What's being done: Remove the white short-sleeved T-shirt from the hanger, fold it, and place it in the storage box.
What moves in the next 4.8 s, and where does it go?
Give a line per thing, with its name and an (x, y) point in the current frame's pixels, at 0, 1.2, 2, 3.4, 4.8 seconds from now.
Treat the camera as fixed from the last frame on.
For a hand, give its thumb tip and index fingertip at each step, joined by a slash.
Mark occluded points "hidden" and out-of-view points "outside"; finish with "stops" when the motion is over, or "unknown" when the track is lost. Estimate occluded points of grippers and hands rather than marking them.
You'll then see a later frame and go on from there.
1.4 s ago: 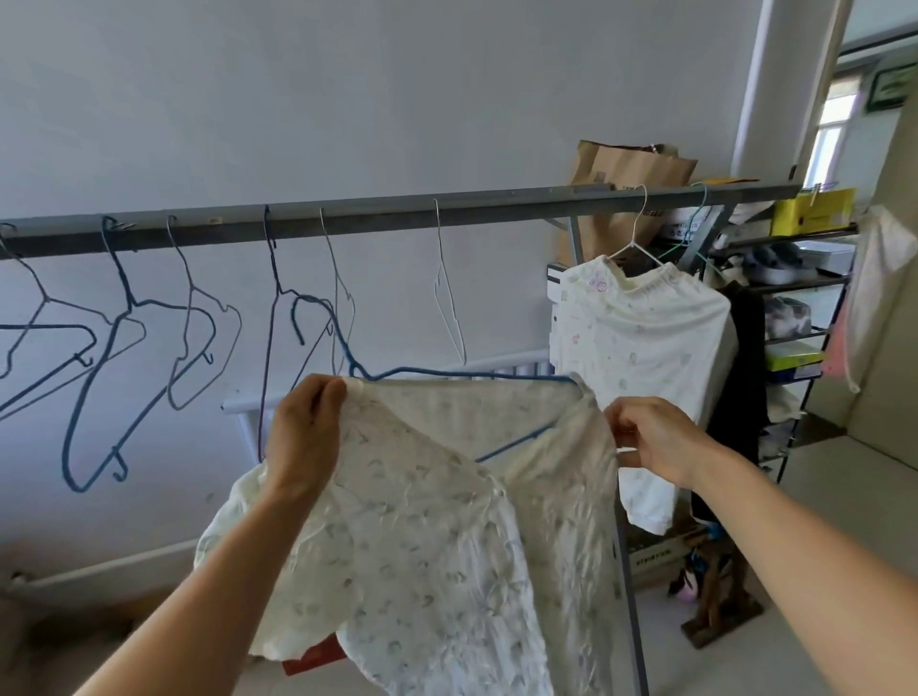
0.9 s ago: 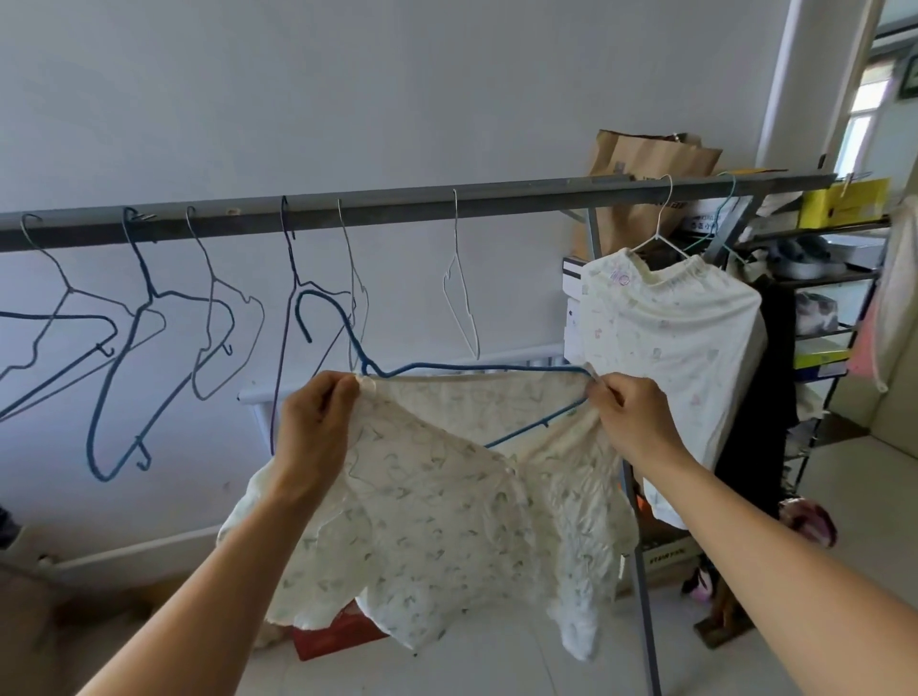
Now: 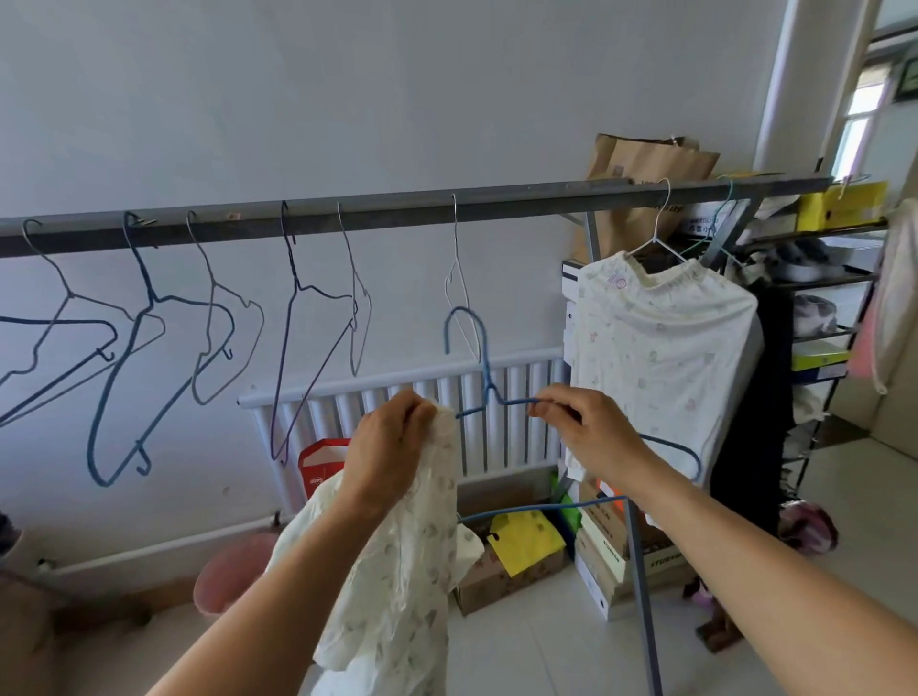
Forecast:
white leaf-print short-sleeved shirt: (404, 574) (389, 488) (258, 631) outside outside
blue hanger: (499, 423) (527, 306) (512, 322) hidden hidden
left hand: (424, 402)/(427, 424) (429, 337)/(431, 340) (176, 474)/(177, 463) outside outside
right hand: (536, 403)/(526, 415) (546, 288)/(548, 282) (390, 487)/(390, 509) outside outside

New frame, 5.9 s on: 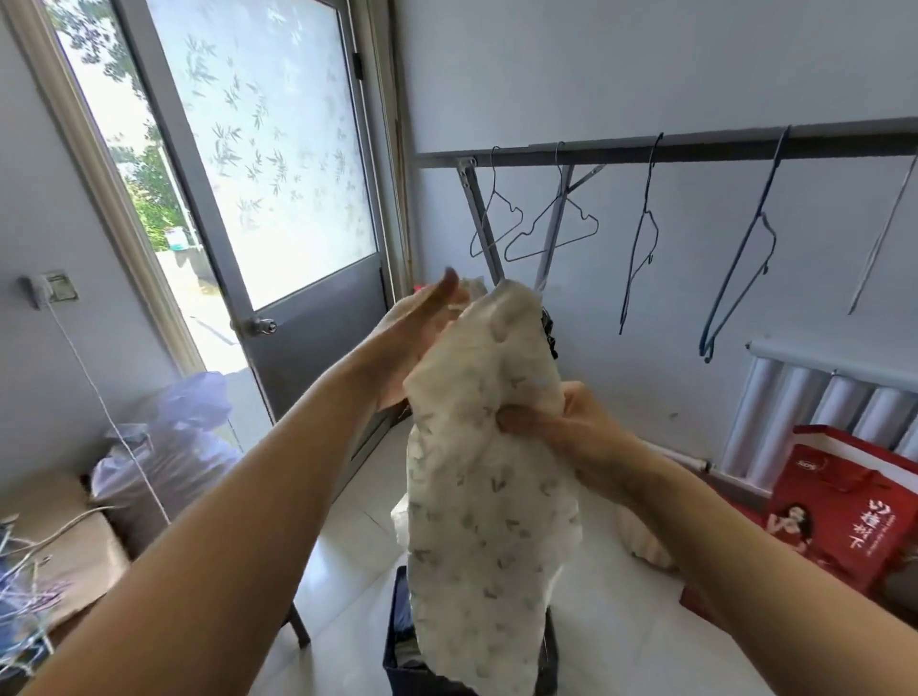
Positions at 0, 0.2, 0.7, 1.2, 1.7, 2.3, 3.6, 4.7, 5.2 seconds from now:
white leaf-print short-sleeved shirt: (488, 488) (511, 456) (500, 532) (540, 456) (552, 481) (548, 418) (534, 464) (436, 502) (426, 557)
left hand: (474, 270)/(502, 316) (430, 353)/(509, 377) (483, 390)/(497, 371) (504, 382)/(486, 381) (512, 416)/(513, 426) (508, 399)/(546, 435) (495, 433)/(490, 432) (389, 497)/(371, 470) (406, 582)/(403, 561)
right hand: (499, 418)/(491, 418) (523, 378)/(523, 384) (530, 463)/(523, 385) (554, 369)/(544, 380) (583, 404)/(547, 412) (583, 387)/(551, 405) (568, 395)/(561, 399) (463, 479)/(470, 441) (448, 550)/(433, 536)

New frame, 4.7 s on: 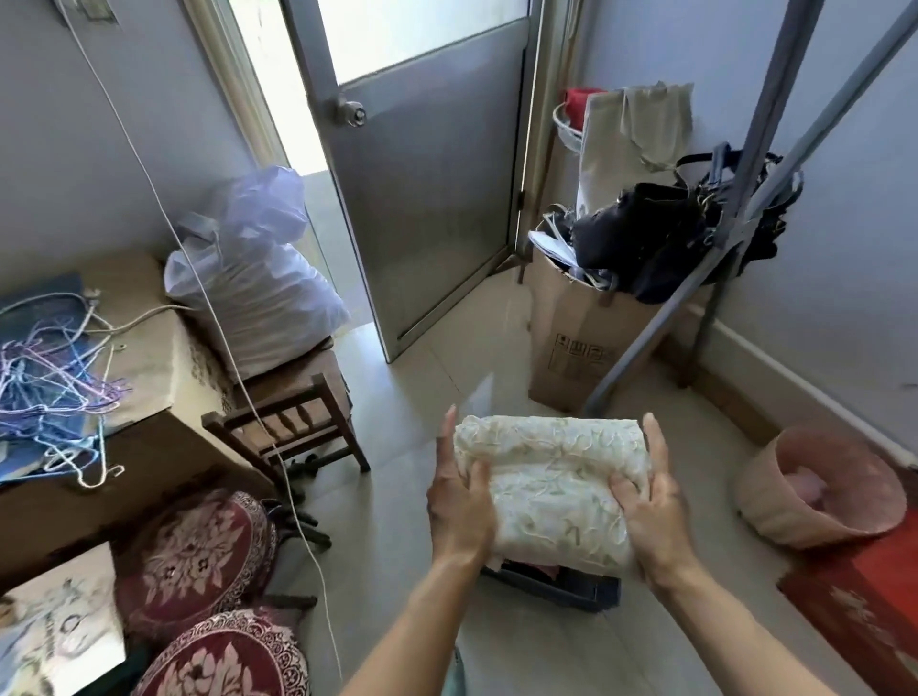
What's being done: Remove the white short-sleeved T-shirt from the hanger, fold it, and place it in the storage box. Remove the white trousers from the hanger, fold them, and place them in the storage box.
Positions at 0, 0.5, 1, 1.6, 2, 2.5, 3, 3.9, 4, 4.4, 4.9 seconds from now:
white leaf-print short-sleeved shirt: (552, 491) (505, 494) (522, 510) (528, 506) (529, 503) (542, 493) (542, 493) (542, 493) hidden hidden hidden
left hand: (480, 455)/(461, 407) (474, 516)/(476, 491) (508, 533)/(504, 510) (535, 534)/(520, 515) (529, 530)/(519, 517) (520, 506)/(521, 504) (574, 532)/(584, 534) unknown
right hand: (605, 464)/(640, 411) (535, 494)/(520, 470) (552, 496)/(527, 489) (540, 482)/(523, 469) (539, 477)/(528, 465) (566, 500)/(565, 488) (607, 556)/(594, 549) unknown

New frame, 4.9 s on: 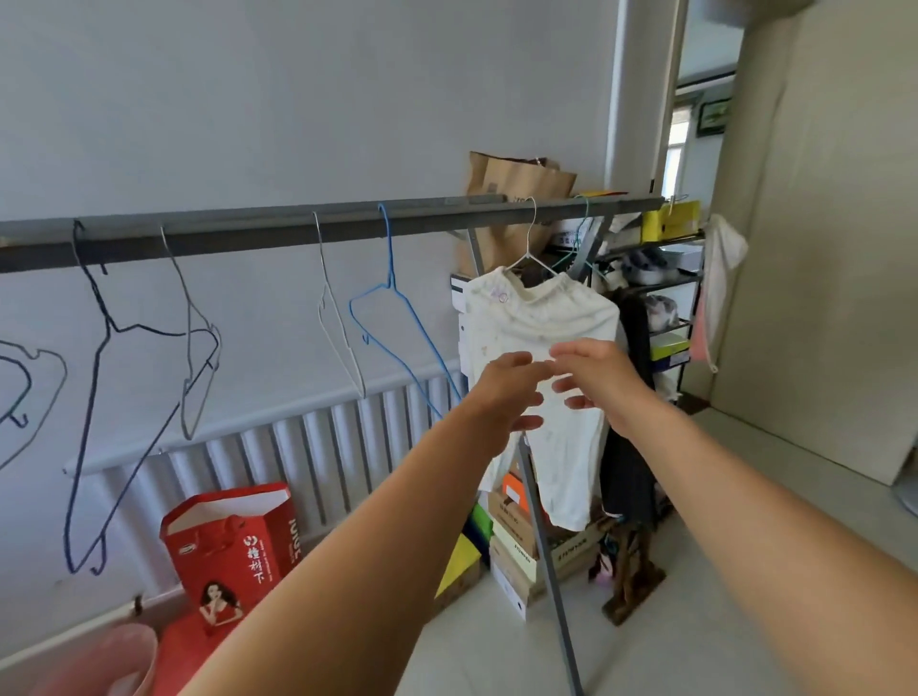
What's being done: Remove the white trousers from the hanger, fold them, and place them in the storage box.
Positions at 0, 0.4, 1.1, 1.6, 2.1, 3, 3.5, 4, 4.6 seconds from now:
white patterned trousers: (545, 330) (543, 379) (530, 377) (507, 471) (478, 457) (463, 499) (466, 501) (487, 487) (460, 464)
white wire hanger: (529, 264) (529, 264) (510, 275) (502, 332) (464, 336) (485, 333) (520, 339) (562, 315) (502, 273)
left hand: (554, 365)/(531, 357) (518, 307)/(497, 309) (481, 319)/(453, 297) (474, 340)/(476, 348) (431, 350)/(431, 352) (446, 344)/(443, 347) (497, 363)/(480, 365) (464, 350)/(470, 348) (453, 324)/(464, 326)
right hand: (558, 363)/(546, 353) (572, 268)/(562, 261) (537, 280)/(530, 290) (546, 353)/(527, 347) (557, 352)/(550, 357) (560, 330)/(550, 317) (523, 305)/(515, 319) (576, 282)/(592, 305) (527, 242)/(519, 239)

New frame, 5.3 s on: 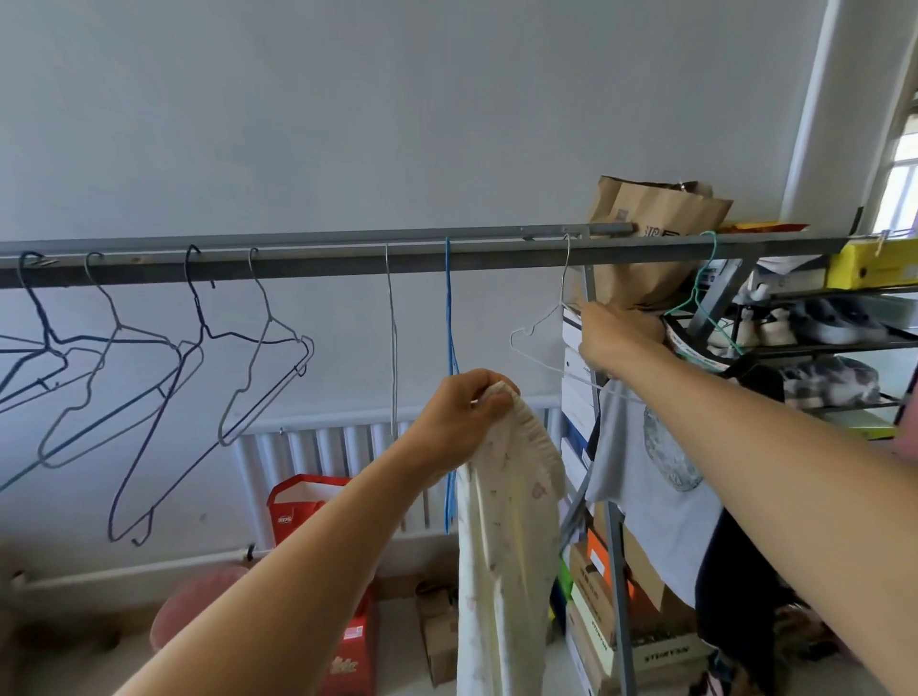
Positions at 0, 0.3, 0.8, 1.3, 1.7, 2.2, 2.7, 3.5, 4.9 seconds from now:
white patterned trousers: (509, 538) (478, 587) outside outside outside outside outside outside outside
white wire hanger: (569, 342) (549, 336) (549, 336) (549, 336) (549, 336) (549, 336) hidden hidden hidden
left hand: (508, 387)/(520, 400) (493, 398)/(507, 407) (294, 554)/(284, 560) outside outside outside outside outside outside
right hand: (607, 338)/(597, 323) (570, 363)/(548, 368) (387, 570)/(456, 582) outside outside/(57, 677) outside outside outside outside

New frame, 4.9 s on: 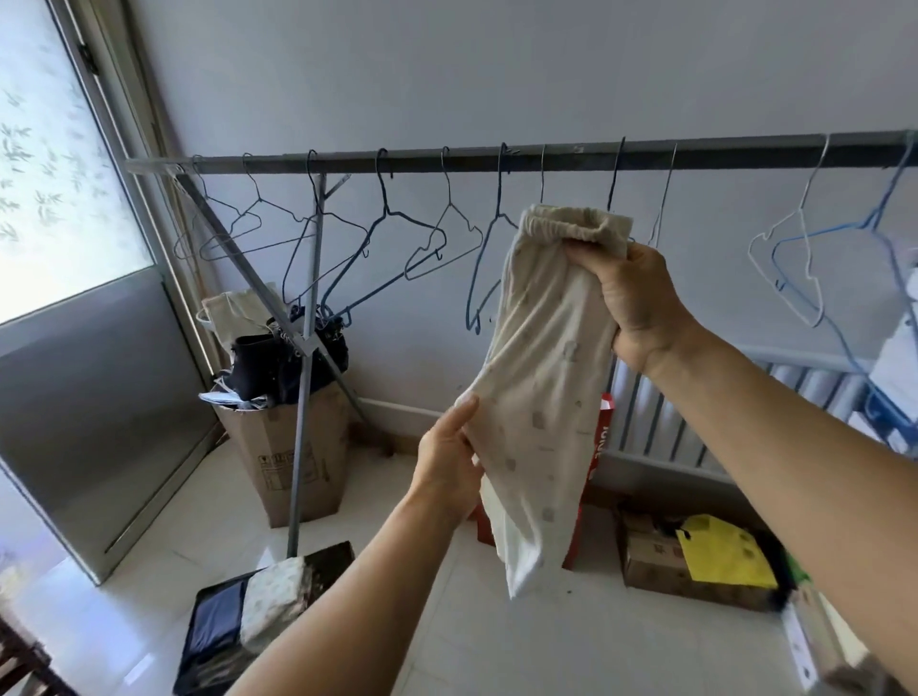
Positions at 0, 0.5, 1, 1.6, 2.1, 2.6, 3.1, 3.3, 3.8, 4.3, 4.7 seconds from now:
white patterned trousers: (545, 387) (507, 411) (479, 485) (454, 452) (458, 464) (444, 470) (435, 457) (454, 482) (404, 482) (454, 426) (426, 453)
left hand: (483, 395)/(491, 403) (435, 390)/(436, 416) (435, 381)/(461, 396) (421, 373)/(398, 369) (401, 394)/(416, 338) (394, 427)/(388, 389) (387, 392)/(376, 405) (412, 387)/(410, 392) (415, 384)/(429, 335) (391, 403)/(396, 391) (394, 412)/(401, 419)
right hand: (555, 240)/(557, 246) (604, 247)/(597, 278) (525, 395)/(498, 404) (475, 427)/(490, 396) (479, 374)/(465, 333) (487, 408)/(454, 388) (472, 359)/(482, 367) (465, 360)/(461, 363) (413, 370)/(407, 368) (460, 325)/(461, 340) (458, 329)/(443, 328)

